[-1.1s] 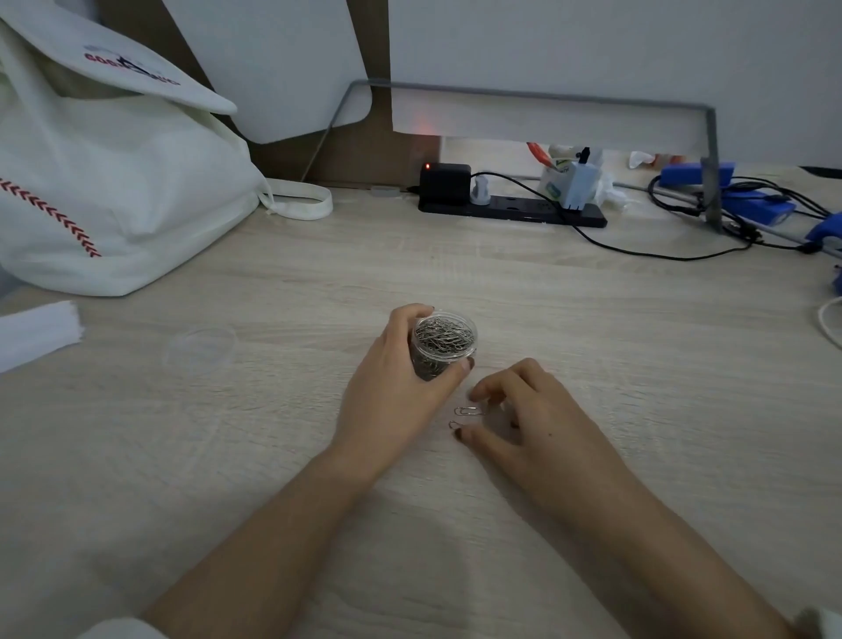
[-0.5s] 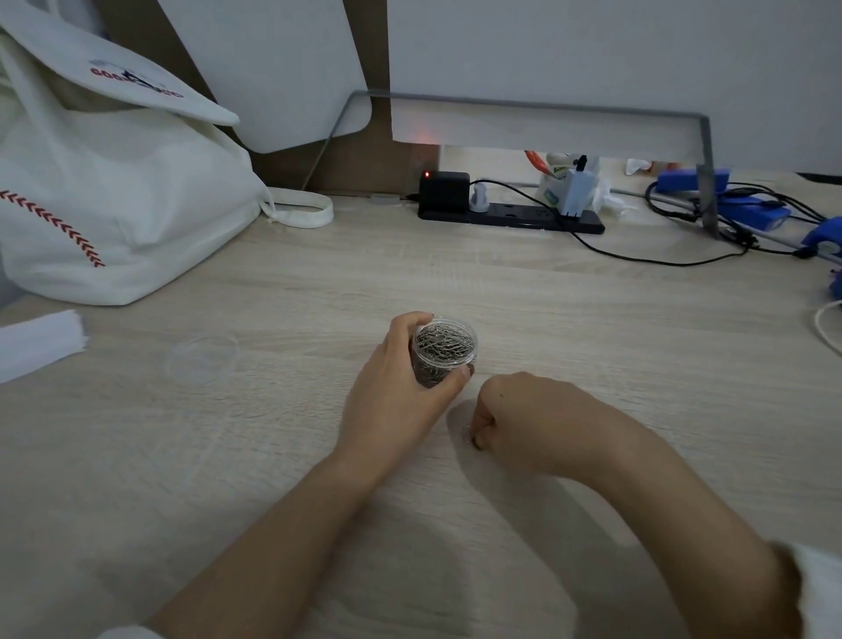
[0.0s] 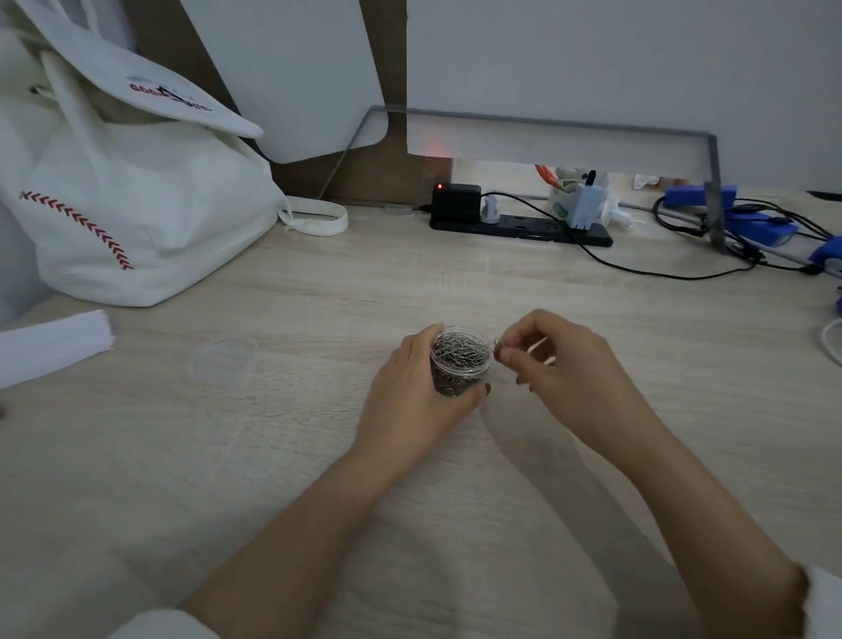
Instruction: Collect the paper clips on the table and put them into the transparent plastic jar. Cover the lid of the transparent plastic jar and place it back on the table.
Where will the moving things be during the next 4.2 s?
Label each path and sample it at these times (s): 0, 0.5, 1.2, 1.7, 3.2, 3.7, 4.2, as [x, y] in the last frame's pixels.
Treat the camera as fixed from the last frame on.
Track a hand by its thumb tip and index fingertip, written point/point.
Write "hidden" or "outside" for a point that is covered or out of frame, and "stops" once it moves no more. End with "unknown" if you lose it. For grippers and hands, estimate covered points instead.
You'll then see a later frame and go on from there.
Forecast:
transparent plastic jar of paper clips: [459, 362] [454, 367] [367, 391] [110, 409] [442, 377] [381, 269] [376, 222]
round transparent plastic lid: [224, 362] [224, 362] [224, 362] [224, 362] [429, 339] [383, 254] [378, 216]
left hand: [489, 385]/[448, 323] [478, 385]/[455, 332] [409, 408]/[360, 358] [159, 419]/[91, 371] [448, 382]/[458, 344] [403, 278]/[397, 244] [326, 241]/[323, 230]
right hand: [496, 347]/[497, 349] [458, 360]/[451, 318] [394, 370]/[377, 319] [173, 397]/[224, 314] [433, 335]/[388, 313] [377, 251]/[362, 228] [361, 228]/[373, 207]

